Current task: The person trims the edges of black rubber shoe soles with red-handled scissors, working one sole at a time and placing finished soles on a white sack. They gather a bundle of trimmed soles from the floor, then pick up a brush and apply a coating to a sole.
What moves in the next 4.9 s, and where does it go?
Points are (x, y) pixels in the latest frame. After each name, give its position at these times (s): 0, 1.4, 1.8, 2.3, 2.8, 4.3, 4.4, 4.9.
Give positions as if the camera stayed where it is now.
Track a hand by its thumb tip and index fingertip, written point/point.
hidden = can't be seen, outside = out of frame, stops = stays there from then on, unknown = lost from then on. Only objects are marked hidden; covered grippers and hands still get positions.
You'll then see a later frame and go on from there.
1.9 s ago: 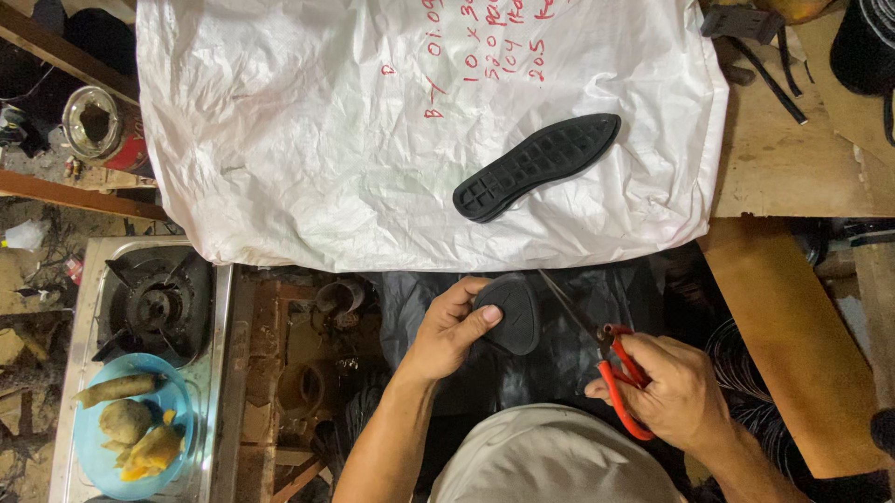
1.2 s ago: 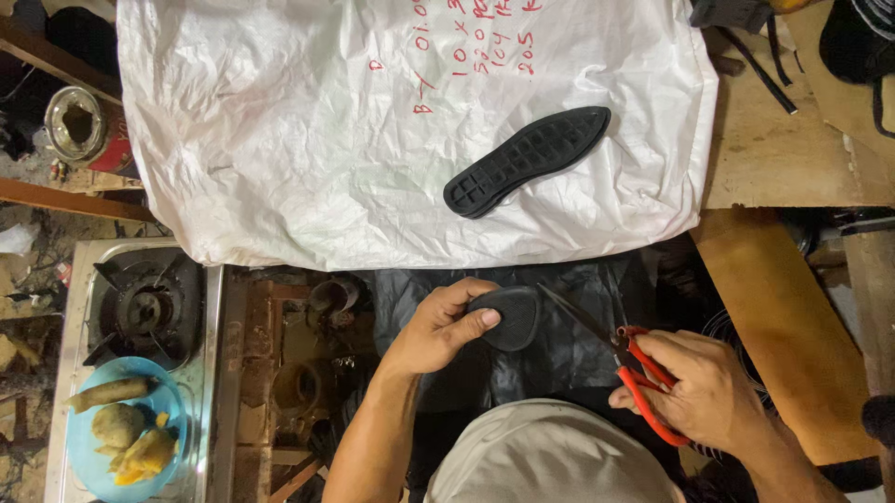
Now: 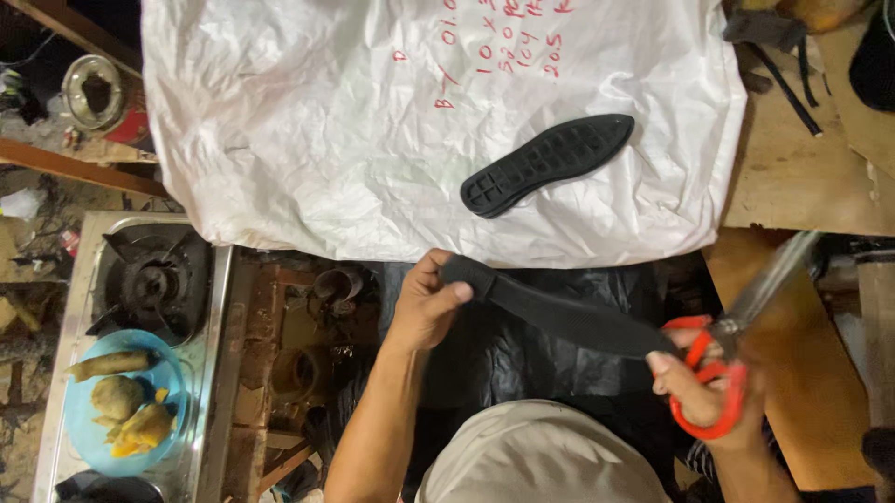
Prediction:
red-handled scissors: (726, 331) (599, 359) (606, 363) (600, 363) (595, 367) (630, 380) (636, 361) (607, 339)
black rubber shoe sole: (557, 312) (506, 312) (506, 314) (509, 315) (517, 325) (520, 335) (516, 329) (503, 340)
left hand: (470, 288)/(466, 265) (505, 314)/(508, 280) (507, 318)/(518, 276) (511, 319)/(521, 274) (523, 335)/(532, 279) (527, 353)/(544, 284) (510, 327)/(537, 270) (440, 238)/(499, 215)
right hand: (661, 354)/(664, 344) (580, 406)/(612, 353) (584, 412)/(617, 370) (581, 407)/(618, 375) (580, 422)/(605, 367) (628, 426)/(657, 393) (621, 404)/(646, 378) (592, 409)/(577, 370)

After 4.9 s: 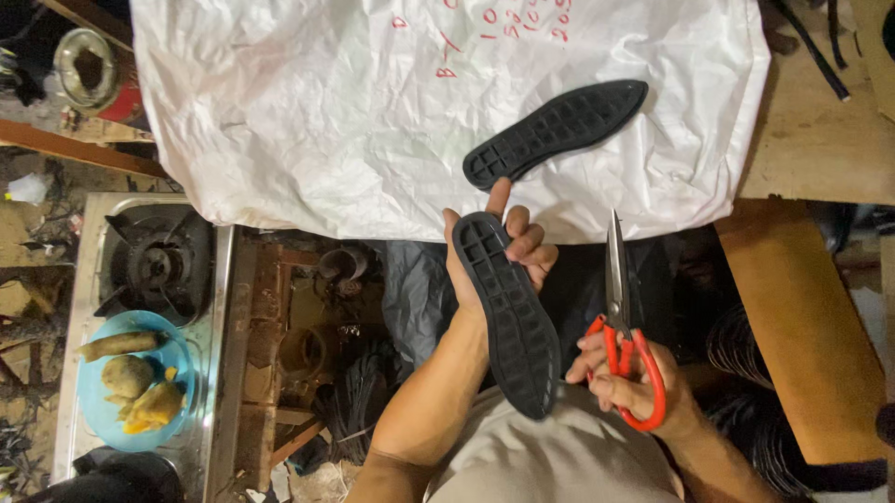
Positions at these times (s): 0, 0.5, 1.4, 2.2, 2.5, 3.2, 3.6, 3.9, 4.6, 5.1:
red-handled scissors: (617, 314) (609, 316) (590, 328) (541, 374) (547, 394) hidden hidden hidden (611, 421) (586, 351)
black rubber shoe sole: (509, 316) (527, 309) (520, 288) (485, 280) (584, 329) (846, 399) (860, 418) (879, 428) (889, 416) (889, 416)
black rubber shoe sole: (554, 131) (554, 131) (554, 131) (554, 131) (554, 131) (554, 131) (554, 131) (554, 131) (554, 131) (588, 123)
left hand: (444, 211)/(505, 185) (461, 214)/(534, 192) (521, 263)/(535, 248) (509, 293)/(520, 258) (702, 355)/(709, 319) (894, 462)/outside outside outside outside (578, 147)/(574, 101)
right hand: (600, 384)/(585, 346) (566, 363)/(582, 333) (571, 364)/(605, 347) (535, 402)/(559, 408) (537, 414)/(556, 409) (555, 431)/(569, 420) (552, 431)/(568, 421) (556, 432)/(572, 422) (586, 393)/(607, 385) (575, 378)/(597, 377)

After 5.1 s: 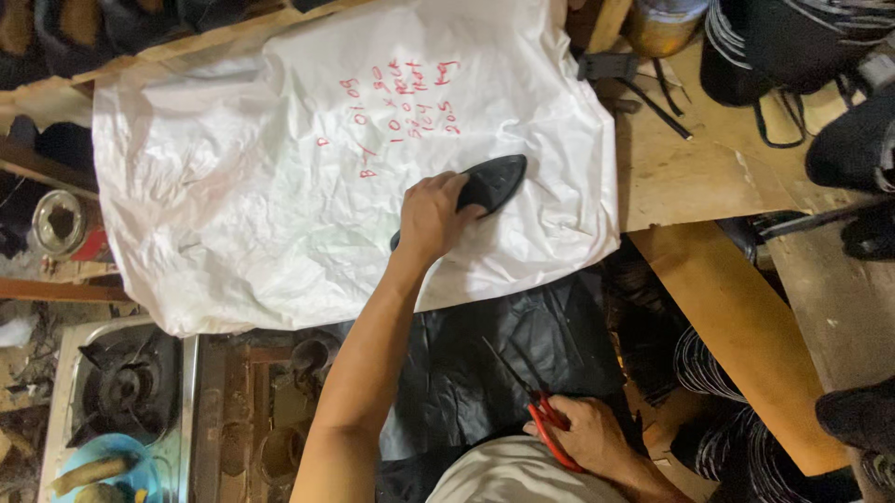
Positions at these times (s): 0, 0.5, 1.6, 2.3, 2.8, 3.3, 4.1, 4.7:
red-handled scissors: (536, 398) (551, 386) (498, 341) (508, 350) (521, 353) (536, 356) (550, 345) (637, 313)
black rubber shoe sole: (473, 196) (404, 217) (438, 323) (431, 325) (433, 328) (425, 338) (455, 371) (487, 319)
left hand: (477, 214)/(465, 178) (391, 204)/(404, 183) (424, 307)/(431, 284) (425, 321)/(438, 303) (430, 324)/(443, 307) (429, 337)/(445, 322) (456, 374)/(475, 353) (413, 319)/(405, 289)
right hand: (529, 428)/(552, 423) (538, 414)/(554, 401) (486, 388)/(516, 356) (499, 397)/(524, 354) (510, 402)/(531, 361) (529, 411)/(548, 354) (538, 405)/(549, 360) (587, 352)/(592, 338)

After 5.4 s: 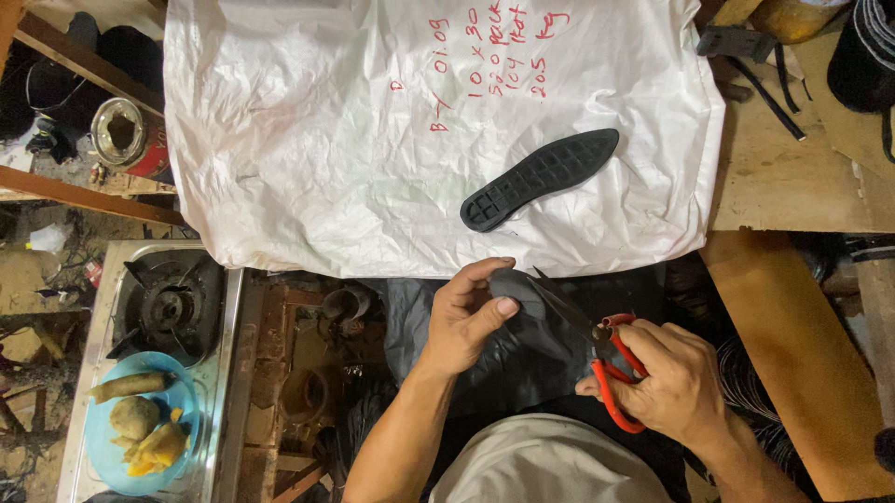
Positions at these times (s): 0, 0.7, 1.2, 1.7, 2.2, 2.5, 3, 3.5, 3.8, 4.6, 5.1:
red-handled scissors: (597, 338) (620, 350) (630, 352) (695, 408) outside outside outside (604, 415) (637, 391) (625, 346) (730, 354)
black rubber shoe sole: (517, 300) (522, 303) (533, 325) (622, 430) outside outside outside outside outside hidden hidden
left hand: (513, 305)/(510, 264) (518, 312)/(525, 272) (523, 342)/(531, 306) (572, 480)/(600, 459) (519, 462)/(536, 441) (505, 448)/(523, 433) (452, 344)/(463, 328) (573, 435)/(583, 386) (590, 394)/(603, 381) (580, 428)/(592, 400) (413, 342)/(395, 315)
right hand: (576, 390)/(616, 339) (600, 401)/(636, 353) (638, 360)/(626, 360) (647, 438)/(659, 417) outside outside outside (598, 439)/(613, 435) (611, 402)/(626, 403) (598, 365)/(605, 344) (680, 348)/(701, 347)

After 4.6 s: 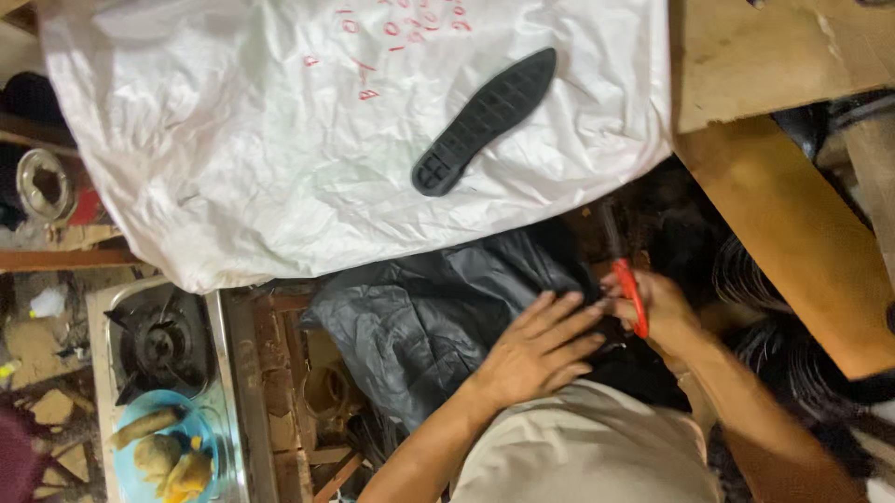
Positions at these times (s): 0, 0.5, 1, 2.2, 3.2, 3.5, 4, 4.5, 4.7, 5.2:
red-handled scissors: (621, 268) (737, 250) (656, 234) (548, 243) (604, 224) (557, 253) (513, 269) (530, 281) (536, 281) (540, 271)
black rubber shoe sole: (484, 122) (484, 122) (470, 97) (416, 232) (318, 208) (306, 229) (315, 246) (348, 233) (356, 237) (431, 242)
left hand: (585, 366)/(593, 334) (394, 317)/(370, 294) (447, 170)/(430, 132) (436, 243)/(432, 194) (279, 216)/(241, 208) (354, 231)/(332, 197) (409, 263)/(395, 214) (427, 274)/(421, 235) (430, 281)/(424, 247) (394, 236)/(387, 205)
right hand: (594, 296)/(600, 272) (682, 257)/(705, 251) (616, 262)/(632, 239) (546, 300)/(564, 241) (596, 267)/(616, 235) (551, 299)/(568, 272) (508, 325)/(530, 269) (528, 334)/(548, 284) (531, 333)/(557, 289) (529, 302)/(554, 287)

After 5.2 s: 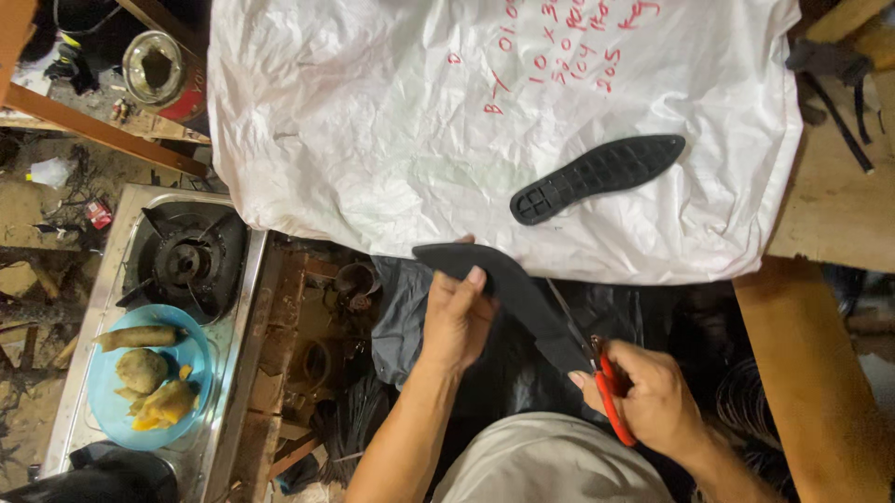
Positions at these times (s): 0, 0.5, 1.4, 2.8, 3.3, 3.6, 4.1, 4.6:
red-handled scissors: (596, 355) (595, 344) (600, 354) (631, 376) (631, 380) (632, 381) (645, 392) (648, 399)
black rubber shoe sole: (513, 293) (523, 307) (531, 337) (522, 341) (522, 355) (520, 354) (521, 355) (526, 362)
left hand: (480, 274)/(475, 240) (515, 306)/(516, 270) (525, 343)/(538, 316) (519, 349)/(528, 329) (517, 364)/(526, 344) (517, 365)/(525, 345) (516, 367)/(526, 346) (508, 370)/(521, 357)
right hand: (576, 380)/(605, 375) (580, 388)/(610, 348) (580, 405)/(616, 364) (613, 432)/(656, 394) (627, 444)/(647, 382) (621, 444)/(646, 385) (653, 451)/(673, 405) (659, 460)/(669, 410)

